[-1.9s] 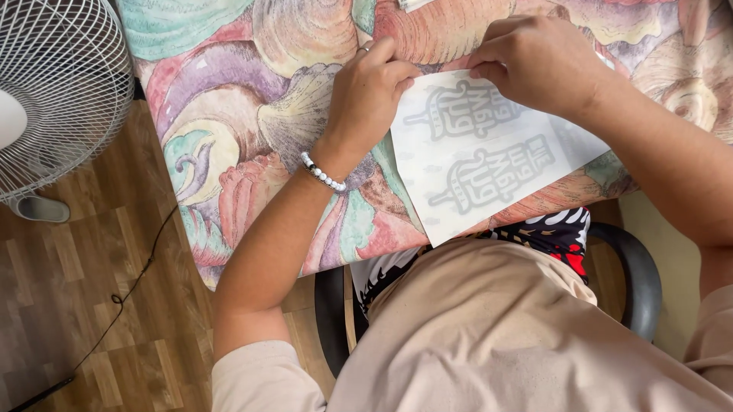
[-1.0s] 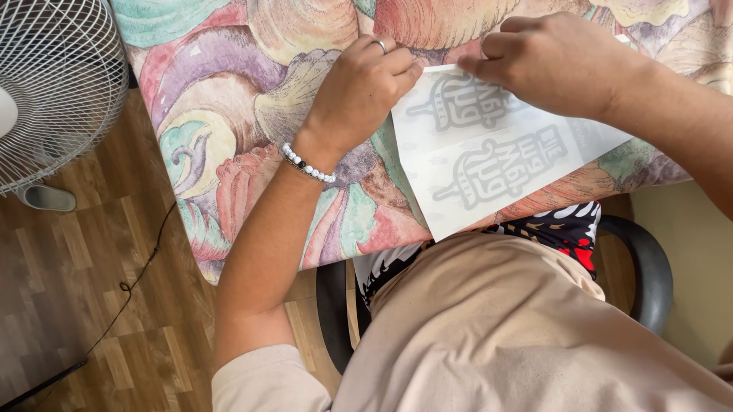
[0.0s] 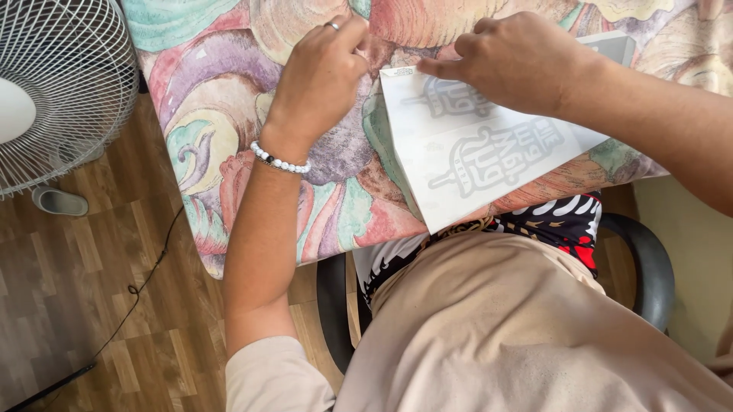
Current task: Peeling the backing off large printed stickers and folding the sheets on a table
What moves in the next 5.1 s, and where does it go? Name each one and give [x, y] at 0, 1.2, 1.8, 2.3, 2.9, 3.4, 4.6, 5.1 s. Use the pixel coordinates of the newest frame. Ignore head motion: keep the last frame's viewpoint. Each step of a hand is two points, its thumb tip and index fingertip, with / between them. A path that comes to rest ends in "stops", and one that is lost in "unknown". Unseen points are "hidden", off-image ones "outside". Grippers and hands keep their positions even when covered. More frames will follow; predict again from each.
left hand: [366, 51]/[347, 80] [435, 117]/[437, 66] [436, 118]/[454, 63] [442, 119]/[463, 64] [444, 120]/[461, 65] [433, 110]/[438, 62] [441, 110]/[454, 61] [433, 104]/[448, 66]
right hand: [476, 62]/[421, 64] [587, 36]/[545, 43] [576, 55]/[518, 54] [574, 52]/[495, 60] [673, 53]/[630, 58] [522, 74]/[517, 59] [469, 81]/[465, 80] [566, 63]/[564, 67]

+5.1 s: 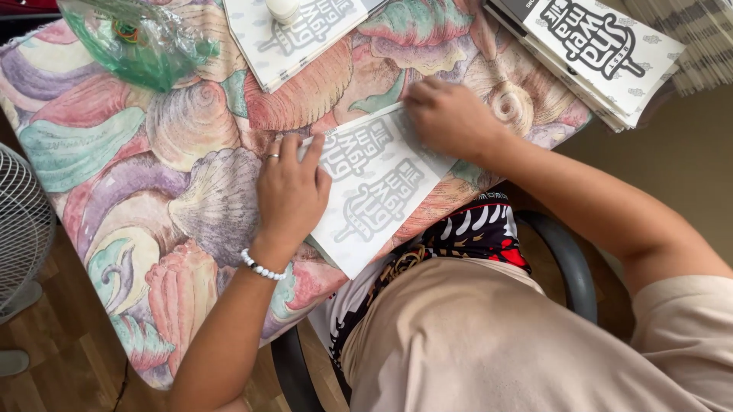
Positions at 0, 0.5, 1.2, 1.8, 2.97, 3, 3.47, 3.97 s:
white printed shawarma wrapper sheet: [376, 181] [378, 182] [374, 185] [366, 182] [321, 87] [326, 89] [396, 125] [361, 153]
left hand: [318, 168]/[319, 136] [321, 167]/[321, 131] [322, 167]/[321, 134] [326, 154]/[319, 133] [303, 145]/[303, 129] [305, 147]/[305, 130] [255, 157]/[253, 118] [287, 164]/[288, 153]
right hand: [413, 110]/[414, 112] [413, 107]/[405, 105] [411, 109]/[414, 112] [395, 114]/[403, 117] [393, 90]/[392, 91] [394, 87]/[397, 98] [357, 87]/[365, 89] [340, 139]/[344, 128]

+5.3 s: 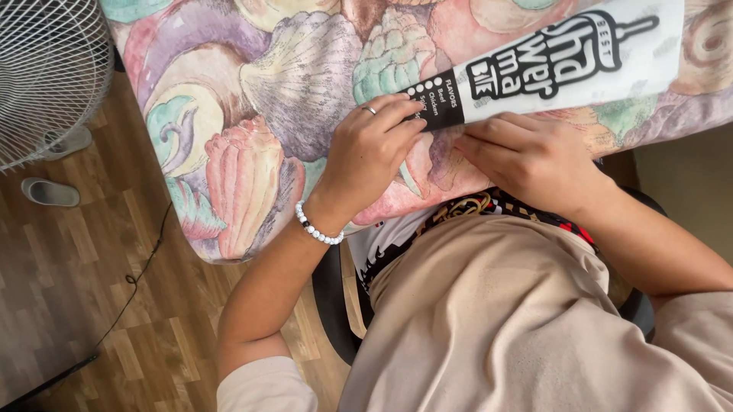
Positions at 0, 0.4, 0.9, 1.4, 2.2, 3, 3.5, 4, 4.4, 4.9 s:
white printed shawarma wrapper sheet: [544, 66] [542, 65] [538, 72] [539, 74] [531, 76] [527, 81] [527, 78] [564, 63] [531, 77] [527, 75]
left hand: [420, 131]/[424, 126] [410, 128]/[417, 128] [412, 130]/[412, 131] [411, 129]/[412, 130] [412, 127]/[417, 131] [419, 130]/[430, 131] [411, 129]/[434, 124] [424, 129]/[438, 120] [429, 127]/[468, 112] [418, 129]/[451, 112]
right hand: [470, 147]/[458, 141] [452, 125]/[452, 123] [475, 123]/[464, 123] [498, 117]/[487, 117] [548, 110]/[538, 109] [593, 102]/[576, 103] [563, 100]/[564, 99] [459, 65]/[494, 84] unknown

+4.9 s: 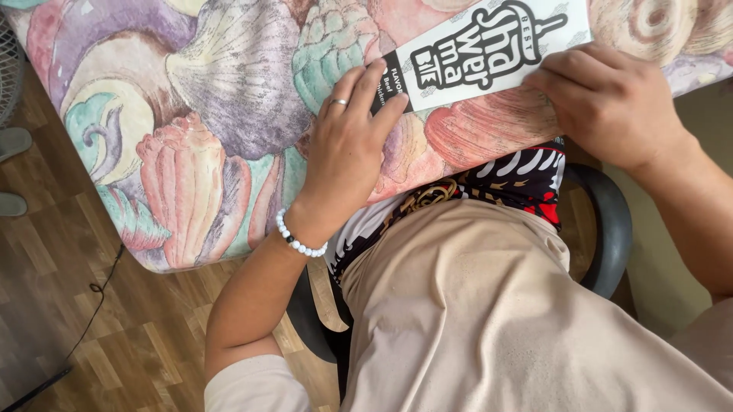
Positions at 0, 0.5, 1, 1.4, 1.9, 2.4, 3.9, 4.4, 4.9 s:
white printed shawarma wrapper sheet: [475, 55] [475, 54] [474, 56] [475, 51] [456, 53] [471, 51] outside outside outside
left hand: [366, 117]/[400, 97] [369, 125]/[416, 97] [401, 120]/[423, 108] [379, 116]/[408, 105] [382, 122]/[413, 101] [384, 123]/[437, 84] outside outside outside
right hand: [554, 73]/[527, 76] [523, 89]/[522, 83] [554, 73]/[533, 77] [548, 77]/[542, 75] [464, 40]/[435, 30] [515, 85]/[510, 83] outside outside outside

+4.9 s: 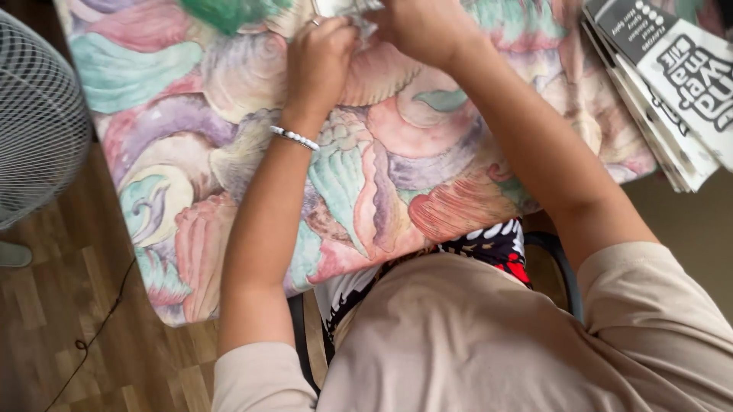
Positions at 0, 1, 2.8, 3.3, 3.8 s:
white printed shawarma wrapper sheet: [349, 9] [363, 8] outside outside outside
left hand: [359, 37]/[354, 43] [346, 11]/[342, 22] [355, 21]/outside [359, 2]/[326, 17] outside
right hand: [375, 22]/[389, 26] outside/[390, 5] [377, 10]/outside unknown

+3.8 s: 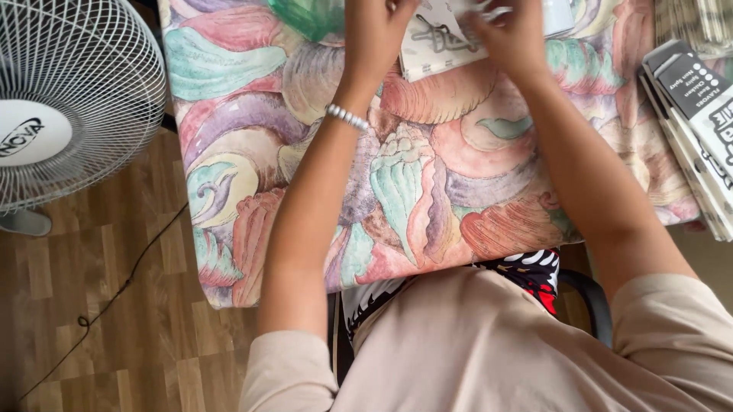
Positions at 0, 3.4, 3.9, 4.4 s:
white printed shawarma wrapper sheet: [449, 14] [436, 74] [438, 74] [482, 142]
left hand: outside/[410, 19] [384, 87]/[387, 89] [384, 91]/[387, 90] [414, 180]/[415, 187]

